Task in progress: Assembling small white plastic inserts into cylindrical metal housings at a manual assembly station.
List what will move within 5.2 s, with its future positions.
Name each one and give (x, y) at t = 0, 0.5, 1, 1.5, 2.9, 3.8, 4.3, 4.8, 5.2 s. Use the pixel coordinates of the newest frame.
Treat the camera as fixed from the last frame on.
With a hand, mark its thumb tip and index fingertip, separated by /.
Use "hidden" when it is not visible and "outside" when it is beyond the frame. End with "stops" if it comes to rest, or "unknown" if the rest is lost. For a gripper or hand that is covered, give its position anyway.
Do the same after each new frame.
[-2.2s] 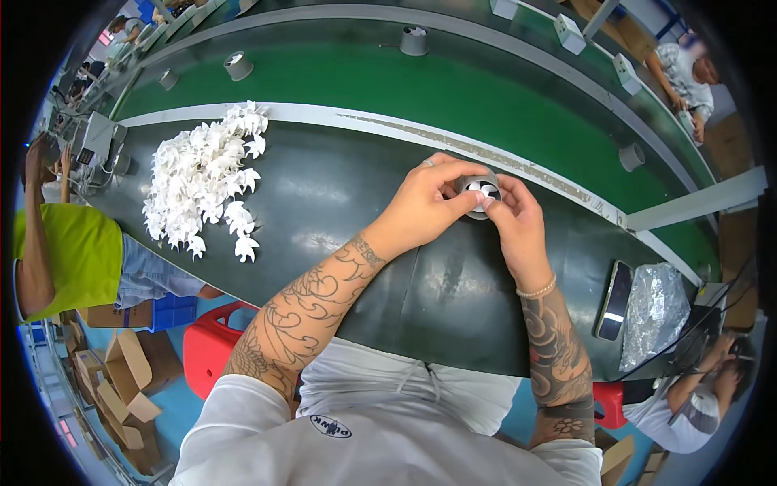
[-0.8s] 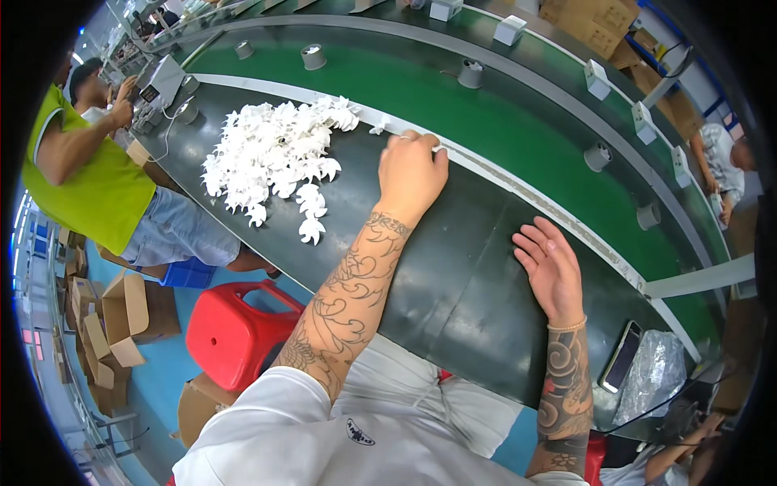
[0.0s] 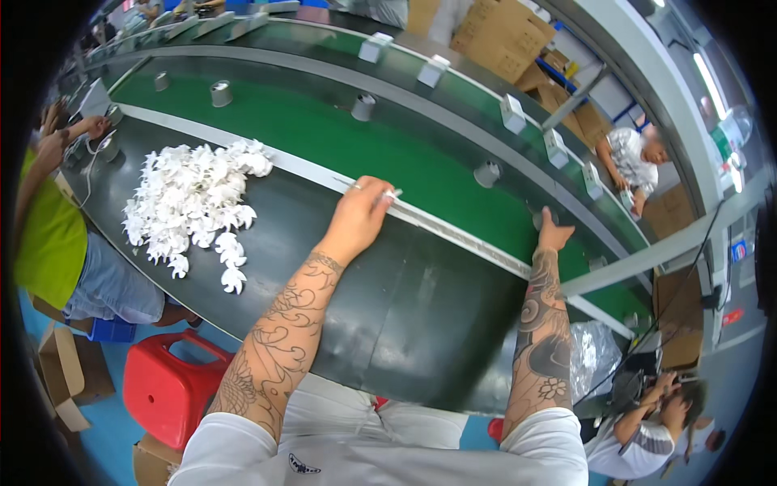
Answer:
gray cylindrical housing: (540, 220) (446, 281) (453, 269) (456, 263) (446, 263) (487, 189) stops
gray cylindrical housing: hidden hidden (587, 259) (587, 259) (587, 259) (587, 259) (572, 239) (519, 251) (493, 263)
white plastic fan insert: (392, 194) (450, 268) (441, 269) (442, 271) (448, 261) (492, 184) stops
left hand: (388, 198)/(387, 185) (443, 266)/(449, 259) (429, 270)/(436, 261) (428, 270)/(433, 262) (430, 256)/(422, 244) (402, 220)/(399, 217) (383, 196)/(378, 193) (376, 224)/(370, 205) (402, 227)/(399, 203)
right hand: (546, 208)/(569, 218) (429, 279)/(449, 249) (428, 283)/(445, 251) (432, 279)/(447, 251) (463, 270)/(461, 256) (467, 269)/(447, 257) (570, 235)/(586, 233) (523, 247)/(523, 243) (488, 258)/(511, 248)

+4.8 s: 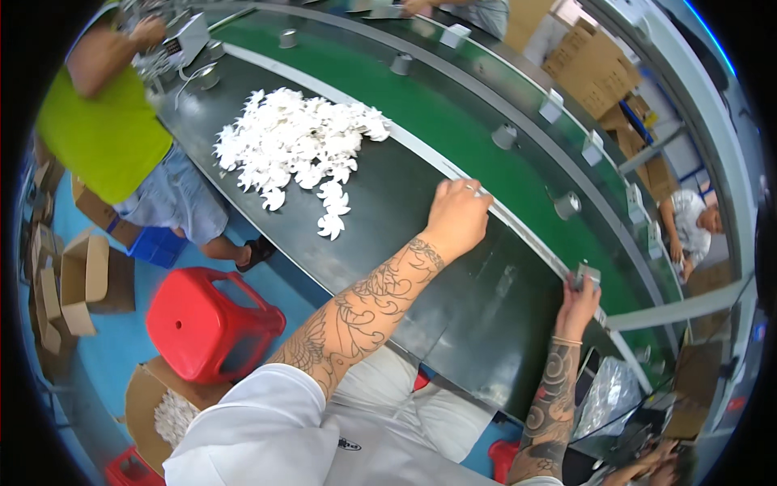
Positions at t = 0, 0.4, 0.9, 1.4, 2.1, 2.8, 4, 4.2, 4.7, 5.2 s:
gray cylindrical housing: (585, 277) (562, 280) (547, 277) (542, 277) (544, 276) (543, 273) (532, 273) (525, 278) (560, 255) (587, 197)
white plastic fan insert: hidden (502, 211) (508, 213) (495, 211) (525, 277) (520, 277) (520, 273) (525, 278) (563, 253) hidden
left hand: (474, 215)/(473, 196) (495, 224)/(498, 202) (503, 226)/(502, 215) (495, 220)/(500, 204) (517, 277)/(526, 272) (514, 275)/(521, 270) (516, 274)/(508, 263) (522, 258)/(513, 257) (516, 232)/(505, 243) (516, 246)/(503, 251)
right hand: (588, 275)/(589, 272) (558, 276)/(578, 273) (528, 278)/(550, 261) (522, 283)/(545, 262) (517, 291)/(536, 264) (515, 289)/(540, 260) (513, 289)/(534, 259) (520, 291)/(541, 266) (531, 299)/(530, 271) (534, 291)/(528, 275)

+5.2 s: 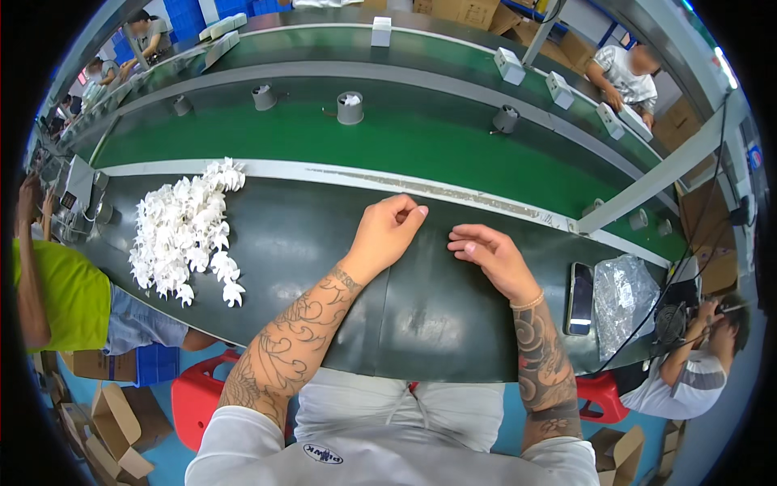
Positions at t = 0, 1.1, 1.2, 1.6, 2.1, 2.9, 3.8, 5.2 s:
pile of white plastic inserts: (182, 231) (182, 231) (182, 231) (183, 232) (200, 229) (205, 215) (223, 217) (241, 227)
left hand: (422, 208)/(413, 219) (390, 189)/(377, 189) (330, 159)/(314, 152) (241, 168)/(223, 165) (214, 233)/(195, 206) (185, 185)/(167, 170) (186, 239)/(171, 229) (309, 320)/(303, 296)
right hand: (467, 244)/(455, 229) (483, 233)/(468, 221) (484, 227)/(466, 216) (475, 227)/(454, 215) (460, 224)/(445, 215) (455, 219)/(440, 214) stops

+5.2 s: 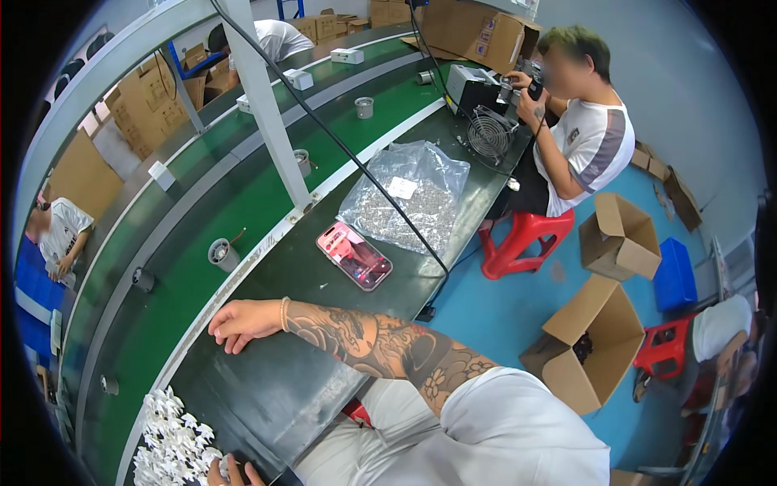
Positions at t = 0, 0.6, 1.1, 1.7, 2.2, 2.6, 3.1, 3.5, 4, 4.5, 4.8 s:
gray cylindrical housing: (223, 254) (223, 254) (223, 254) (223, 254) (223, 254) (223, 254) (201, 329) (194, 343) (187, 360) (183, 368) (184, 370)
white plastic fan insert: hidden hidden hidden hidden (222, 362) (196, 345) (197, 345) (213, 337) (223, 342) stops
left hand: (243, 468)/(224, 459) (267, 453)/(256, 444) (237, 443)/(226, 431) (237, 443)/(225, 433) (234, 369)/(228, 354) (199, 340)/(191, 336) (194, 349)/(196, 338) (214, 343)/(211, 332) (220, 350)/(216, 341) (222, 348)/(217, 351) (224, 347)/(219, 354)
right hand: (218, 335)/(212, 337) (219, 336)/(214, 337) (219, 336)/(214, 337) (220, 338)/(215, 340) (246, 272)/(240, 260) (214, 289)/(203, 256) (215, 285)/(213, 287) (209, 289)/(209, 305) (205, 305)/(212, 325) (202, 312)/(211, 329) (204, 316)/(213, 329)

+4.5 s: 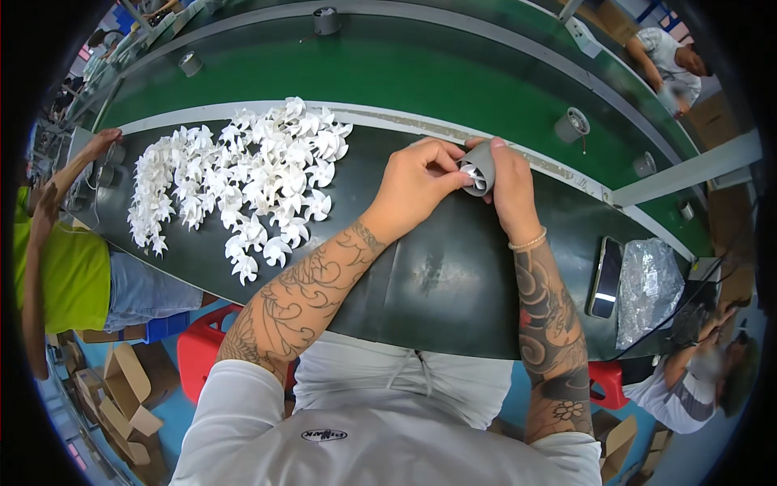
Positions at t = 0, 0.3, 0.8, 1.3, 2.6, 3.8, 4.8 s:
gray cylindrical housing: (478, 169) (475, 171) (510, 122) (331, 79) stops
gray cylindrical housing: (571, 125) (571, 125) (571, 125) (526, 106) (479, 138) (469, 186) (483, 193)
white plastic fan insert: (471, 176) (466, 179) (516, 117) hidden hidden hidden hidden
white plastic fan insert: hidden hidden hidden hidden (351, 102) hidden (470, 204)
left hand: (463, 179)/(455, 174) (463, 180)/(449, 176) (382, 139)/(367, 113) (397, 144)/(397, 126) (356, 103)/(341, 102) (431, 196)/(435, 188) (472, 207)/(451, 198)
right hand: (499, 138)/(469, 151) (493, 141)/(468, 152) (501, 147)/(520, 120) (537, 117)/(566, 99) (509, 137)/(508, 132) (479, 169)/(469, 187) (503, 165)/(477, 172)

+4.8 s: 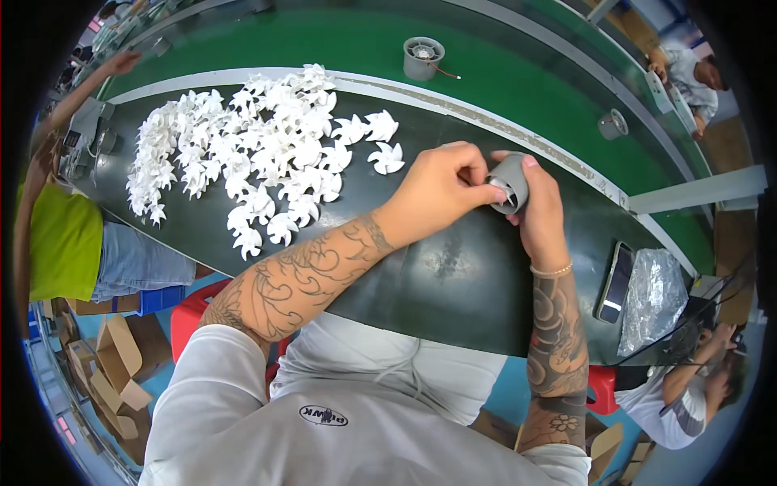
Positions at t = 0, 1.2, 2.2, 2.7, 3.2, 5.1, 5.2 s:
gray cylindrical housing: (510, 182) (526, 80) stops
gray cylindrical housing: (612, 124) (575, 160) (527, 194) (522, 196) (520, 195) (524, 65) (524, 65)
white plastic fan insert: (501, 192) (530, 74) (530, 74) (530, 74) (530, 74) hidden hidden
white plastic fan insert: (386, 158) (487, 162) (509, 199) (501, 204) (506, 201) hidden hidden
white plastic fan insert: (380, 125) (380, 125) (380, 125) (380, 125) (380, 125) (446, 167) (471, 166)
left hand: (497, 195)/(477, 184) (482, 164)/(488, 154) (496, 198)/(495, 191) (495, 202)/(491, 197) (498, 204)/(483, 193) (453, 183)/(450, 159) (474, 181)/(471, 160)
right hand: (532, 156)/(502, 160) (595, 149)/(578, 134) (541, 180)/(517, 153) (532, 183)/(516, 160) (540, 182)/(517, 160) (612, 128)/(630, 116) (643, 141)/(659, 155)

